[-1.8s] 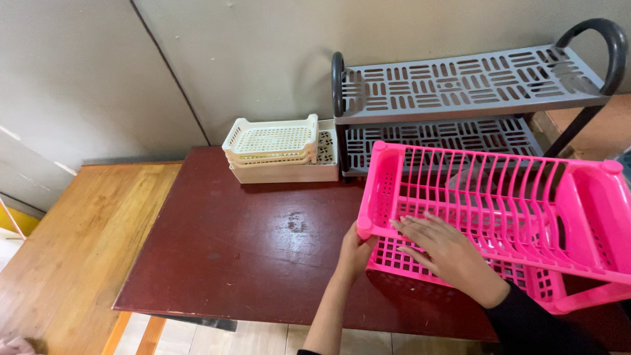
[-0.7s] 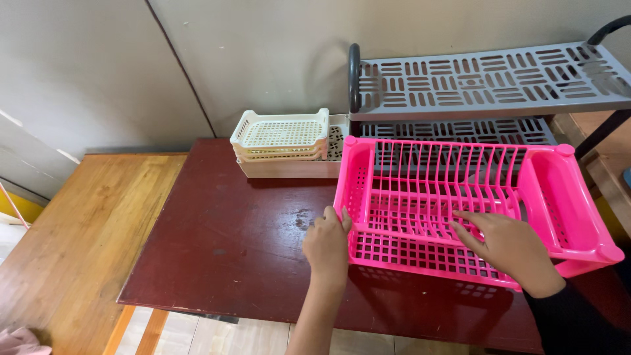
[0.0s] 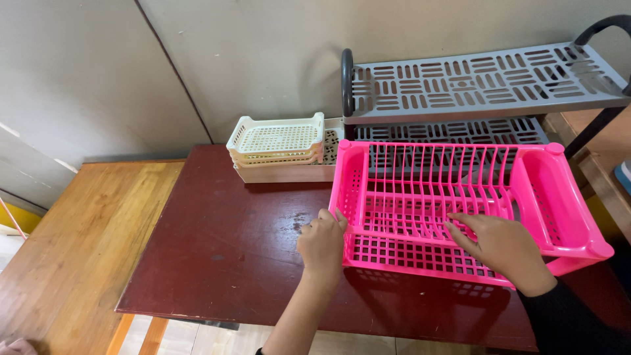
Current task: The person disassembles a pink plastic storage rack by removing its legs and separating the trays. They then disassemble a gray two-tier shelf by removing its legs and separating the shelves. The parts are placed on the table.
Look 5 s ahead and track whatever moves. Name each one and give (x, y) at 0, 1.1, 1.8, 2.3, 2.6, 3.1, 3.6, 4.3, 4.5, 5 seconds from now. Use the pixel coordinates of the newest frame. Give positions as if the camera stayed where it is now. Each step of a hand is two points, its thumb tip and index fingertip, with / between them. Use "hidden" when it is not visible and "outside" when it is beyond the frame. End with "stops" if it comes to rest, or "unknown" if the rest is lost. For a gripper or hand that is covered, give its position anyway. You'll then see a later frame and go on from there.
pink slatted dish tray: (458, 195) (456, 194) (462, 203) (455, 202) (454, 203) (455, 197) (452, 198) (458, 207) stops
left hand: (336, 209)/(325, 229) (349, 193)/(335, 165) (364, 148)/(353, 146) (360, 144)/(348, 150) (355, 141)/(343, 149) (351, 138)/(345, 141) (396, 153)/(393, 141) (430, 156)/(423, 145) stops
right hand: (452, 233)/(457, 217) (451, 229)/(455, 215) (438, 169)/(444, 134) (433, 163)/(438, 139) (433, 162)/(438, 139) (438, 159)/(440, 139) (442, 157)/(445, 140) (557, 150)/(576, 156) (563, 154)/(580, 152) (555, 152)/(577, 149)

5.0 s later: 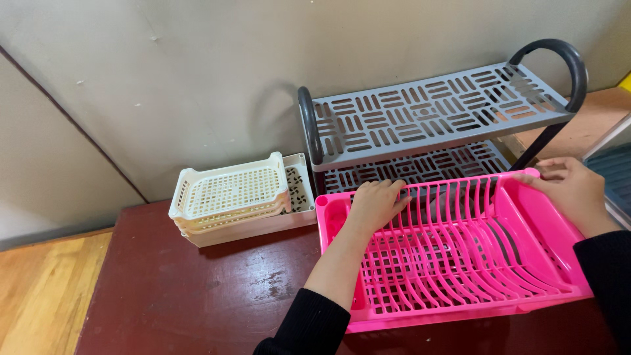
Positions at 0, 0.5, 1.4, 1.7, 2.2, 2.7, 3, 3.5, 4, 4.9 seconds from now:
left hand: (410, 200)/(399, 187) (410, 200)/(399, 185) (408, 203)/(397, 187) (409, 202)/(397, 186) (410, 201)/(398, 185) (409, 202)/(398, 187) (410, 201)/(398, 186) (410, 202)/(399, 186) (401, 202)/(387, 194) (384, 205)/(371, 200)
right hand: (523, 180)/(539, 173) (532, 180)/(528, 170) (531, 184)/(517, 172) (534, 180)/(530, 170) (534, 182)/(527, 162) (528, 181)/(525, 168) (533, 182)/(530, 169) (539, 204)/(529, 169) (566, 221)/(583, 229) (560, 241)/(584, 239)

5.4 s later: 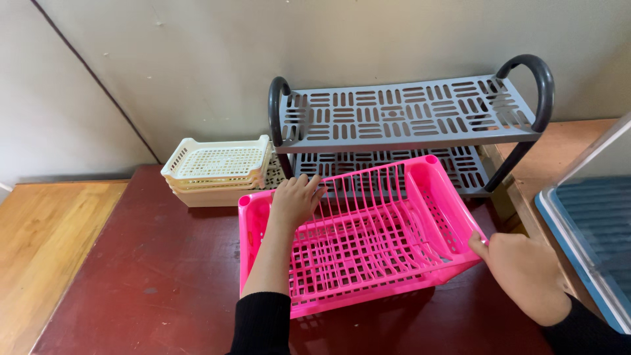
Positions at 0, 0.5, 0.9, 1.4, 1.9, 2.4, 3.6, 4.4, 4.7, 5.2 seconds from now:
pink slatted dish tray: (357, 232) (356, 233) (359, 237) (361, 227) (366, 215) (363, 225) (350, 207) (346, 195) stops
pink lattice basket tray: (350, 261) (346, 264) (349, 265) (354, 270) (357, 277) (354, 269) (358, 273) (364, 272) stops
left hand: (325, 188)/(316, 180) (324, 190)/(314, 184) (322, 190)/(312, 175) (262, 223)/(263, 239) (230, 241)/(262, 232) (215, 274)/(250, 250) (400, 248)/(397, 248) (402, 234)/(387, 232) (402, 239)/(392, 232) (396, 248)/(393, 241)
right hand: (473, 244)/(505, 262) (463, 241)/(472, 224) (457, 212)/(460, 207) (454, 214)/(444, 226) (472, 207)/(454, 215) (464, 232)/(452, 232) (480, 210)/(445, 221) (459, 247)/(439, 261) (469, 247)/(445, 272) (469, 249)/(446, 271)

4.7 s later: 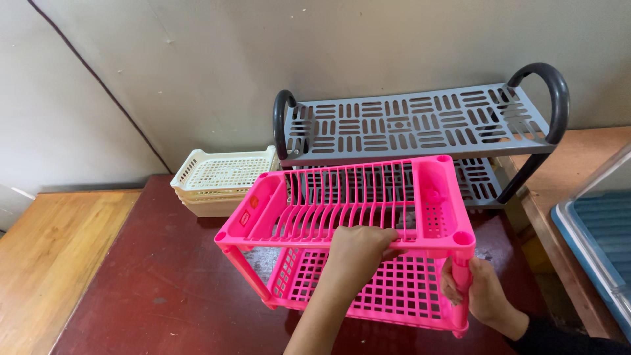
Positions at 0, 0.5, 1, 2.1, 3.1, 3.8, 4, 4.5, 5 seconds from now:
pink slatted dish tray: (350, 205) (350, 207) (350, 206) (345, 249) (341, 251) (342, 250) (336, 259) (330, 245) (327, 244)
pink lattice basket tray: (370, 286) (369, 286) (370, 285) (354, 281) (354, 277) (350, 278) (340, 288) (331, 289) (329, 295)
left hand: (403, 249)/(393, 242) (397, 259)/(394, 251) (397, 254)/(396, 243) (427, 214)/(436, 201) (425, 218)/(432, 203) (434, 346)/(427, 305) (433, 354)/(413, 328) (418, 317)/(413, 315) (422, 307)/(415, 297)
right hand: (477, 258)/(453, 283) (478, 259)/(455, 282) (478, 250)/(446, 277) (449, 233)/(440, 211) (447, 229)/(440, 209) (456, 231)/(458, 223) (465, 273)/(458, 251) (441, 333)/(444, 318) (442, 332)/(446, 319)

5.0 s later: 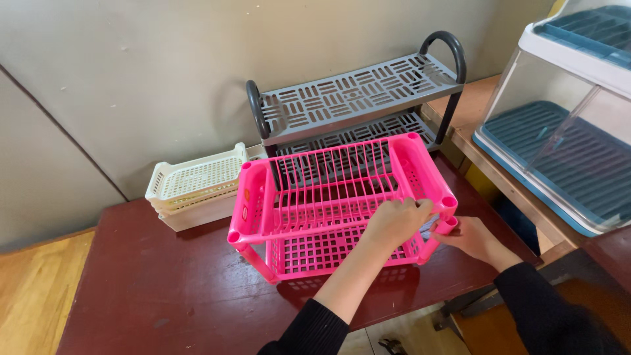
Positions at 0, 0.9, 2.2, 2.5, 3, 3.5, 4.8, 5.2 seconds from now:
pink slatted dish tray: (337, 189) (353, 193) (359, 173) (364, 152) (369, 137) (355, 118) (177, 274) (195, 270)
pink lattice basket tray: (343, 242) (356, 237) (348, 243) stops
left hand: (425, 209)/(417, 204) (306, 250)/(255, 247) (269, 252)/(244, 234) (261, 228)/(265, 208) (284, 191)/(263, 179) (264, 178)/(265, 173) (98, 312)/(108, 294) (122, 303)/(121, 294)
right hand: (437, 237)/(436, 229) (453, 223)/(458, 187) (397, 222)/(370, 201) (399, 193)/(376, 182) (398, 177)/(382, 165) (387, 150)/(371, 141) (234, 267)/(241, 247) (259, 262)/(266, 247)

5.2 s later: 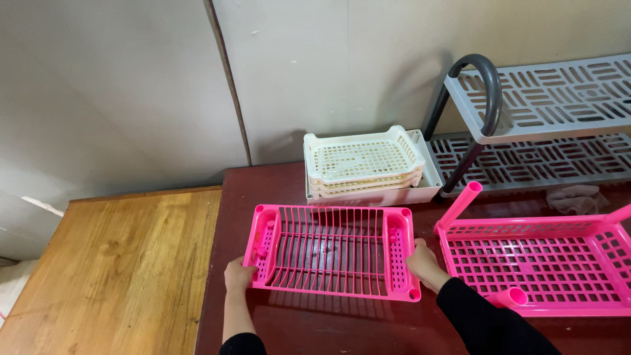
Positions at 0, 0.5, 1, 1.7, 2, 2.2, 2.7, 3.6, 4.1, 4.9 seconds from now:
pink tube leg: (458, 205) (458, 205) (458, 205) (441, 204) (446, 206) (447, 208) (454, 210) (457, 202) (452, 204) (372, 197)
left hand: (255, 269)/(251, 257) (270, 236)/(246, 217) (408, 233)/(402, 203) (454, 202)/(452, 209) (450, 199)/(451, 210) (448, 198)/(452, 206) (459, 203)/(461, 215) (464, 196)/(463, 205) (469, 205)/(461, 214) (381, 207)/(361, 196)
right hand: (410, 259)/(415, 244) (388, 234)/(411, 209) (510, 200)/(516, 178) (517, 302)/(509, 244) stops

